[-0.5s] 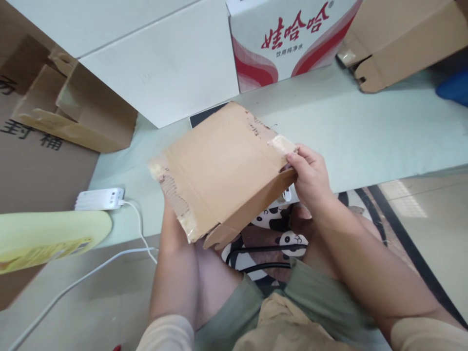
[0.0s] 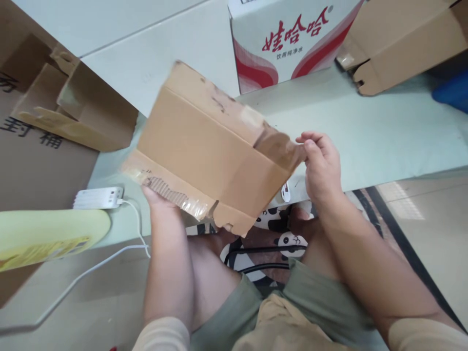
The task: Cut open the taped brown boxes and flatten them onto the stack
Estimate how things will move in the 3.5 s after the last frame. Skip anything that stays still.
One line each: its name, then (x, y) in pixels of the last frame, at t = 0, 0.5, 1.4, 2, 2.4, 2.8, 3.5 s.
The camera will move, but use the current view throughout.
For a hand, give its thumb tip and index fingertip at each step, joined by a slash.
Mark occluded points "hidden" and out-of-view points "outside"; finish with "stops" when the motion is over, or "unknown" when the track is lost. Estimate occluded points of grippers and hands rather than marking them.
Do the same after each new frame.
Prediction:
brown cardboard box with torn tape: (211, 151) (224, 153) (391, 46) stops
taped brown cardboard box: (75, 109) (75, 109) (75, 109) (75, 109) (75, 109) (75, 122) (199, 166)
left hand: (138, 156)/(156, 145) (131, 159)/(147, 145) (174, 152)/(167, 160) (158, 163)/(149, 171) (120, 170)/(116, 174) (109, 174)/(102, 183) (91, 164)/(132, 158)
right hand: (302, 139)/(296, 141) (272, 167)/(279, 168) outside (266, 135)/(270, 130) (136, 152)/(130, 150) (71, 135)/(84, 139) (219, 176)/(223, 170)

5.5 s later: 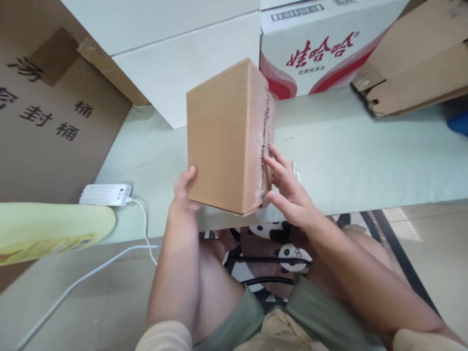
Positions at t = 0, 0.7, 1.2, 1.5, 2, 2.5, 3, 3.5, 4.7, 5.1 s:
taped brown cardboard box: (229, 137) (160, 125) (208, 127) (211, 130) (194, 125) (149, 130) (76, 138) (76, 140) (197, 120) (202, 126)
white utility knife: (295, 173) (298, 190) (271, 172) (272, 185) (270, 206) (244, 131) (227, 119) (227, 117) (267, 174) (272, 177)
left hand: (190, 165)/(203, 164) (140, 161)/(167, 147) (178, 161)/(198, 156) (185, 161)/(198, 157) (173, 163)/(185, 154) unknown
right hand: (265, 194)/(260, 158) (289, 181)/(293, 174) (272, 179)/(262, 173) (265, 187)/(254, 180) (252, 191)/(247, 193) (238, 148)/(237, 138) (230, 138)/(224, 119) (231, 138)/(225, 117) (265, 180)/(253, 164) (269, 179)/(266, 190)

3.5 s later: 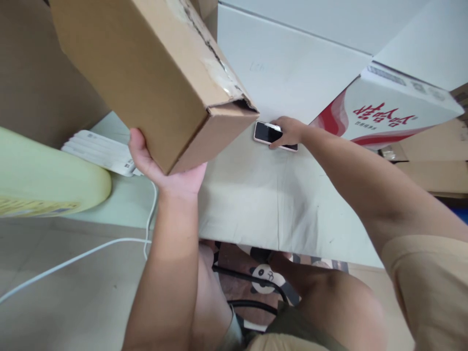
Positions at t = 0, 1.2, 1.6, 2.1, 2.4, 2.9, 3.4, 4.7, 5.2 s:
taped brown cardboard box: (157, 78) (292, 126) (288, 133) (281, 145) (276, 116) (320, 171) (306, 162) (308, 162) (311, 164)
white utility knife: (273, 127) (322, 206) (329, 211) (307, 215) (309, 212) (361, 206) (321, 194) hidden hidden
left hand: (138, 124)/(166, 112) (259, 164)/(266, 151) (261, 169)/(265, 151) (259, 170)/(258, 159) (251, 150)/(259, 143) (280, 178)/(269, 170) (286, 180)/(271, 156) (259, 162)/(256, 164) (260, 162)/(259, 165)
right hand: (269, 148)/(269, 125) (324, 212)/(305, 189) (326, 213)/(315, 220) (307, 219)/(294, 222) (311, 217)/(296, 211) (349, 205)/(337, 192) (321, 209)/(319, 187) (317, 211)/(335, 181) (319, 211)/(335, 180)

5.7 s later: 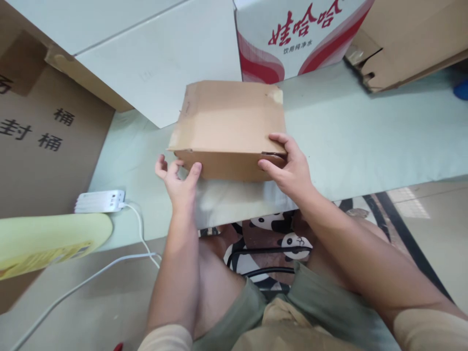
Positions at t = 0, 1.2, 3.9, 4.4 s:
taped brown cardboard box: (229, 130) (220, 163) (407, 23) (407, 23)
right hand: (260, 161)/(266, 140) (283, 138)/(283, 134) unknown

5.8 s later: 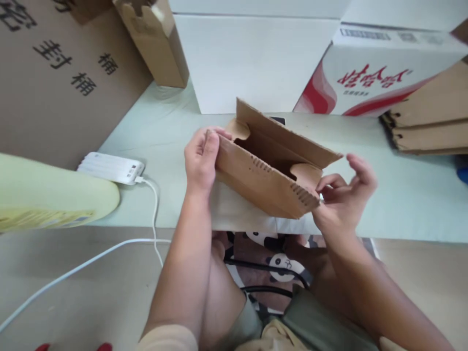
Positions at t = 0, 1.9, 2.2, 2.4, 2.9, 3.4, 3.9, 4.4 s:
taped brown cardboard box: (272, 164) (222, 123) (227, 127) (229, 129) (229, 133) stops
white utility knife: hidden (314, 170) (309, 174) (305, 174) (304, 181) (313, 184) (314, 185) (302, 186)
left hand: (208, 130)/(223, 136) (232, 147)/(240, 146) (232, 150)/(237, 141) (235, 152)/(239, 149) unknown
right hand: (301, 186)/(333, 158) (319, 185)/(316, 181) (321, 184)/(308, 172) (319, 185)/(304, 172) (318, 191)/(301, 178) (327, 193)/(309, 180) (331, 196)/(312, 183) (317, 199)/(299, 184)

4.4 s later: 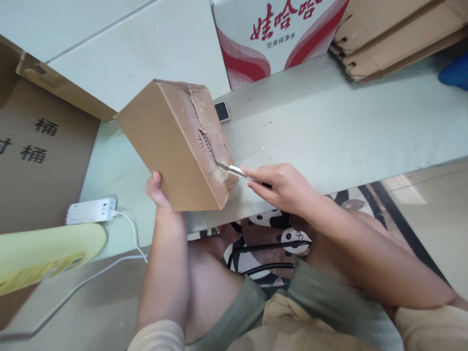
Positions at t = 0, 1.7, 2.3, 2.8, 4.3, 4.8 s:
taped brown cardboard box: (178, 144) (215, 131) (188, 132) (218, 144) (211, 176) (184, 142)
white utility knife: (240, 173) hidden (251, 156) stops
left hand: (156, 171)/(168, 157) (181, 160)/(188, 155) (155, 168)/(150, 167) (182, 170)/(179, 168) (174, 172)/(180, 167) (105, 181)/(147, 175)
right hand: (250, 183)/(234, 173) (245, 180)/(237, 149) (245, 181)/(235, 173) (239, 187)/(232, 167) (270, 143)/(261, 147) (263, 148)/(270, 134)

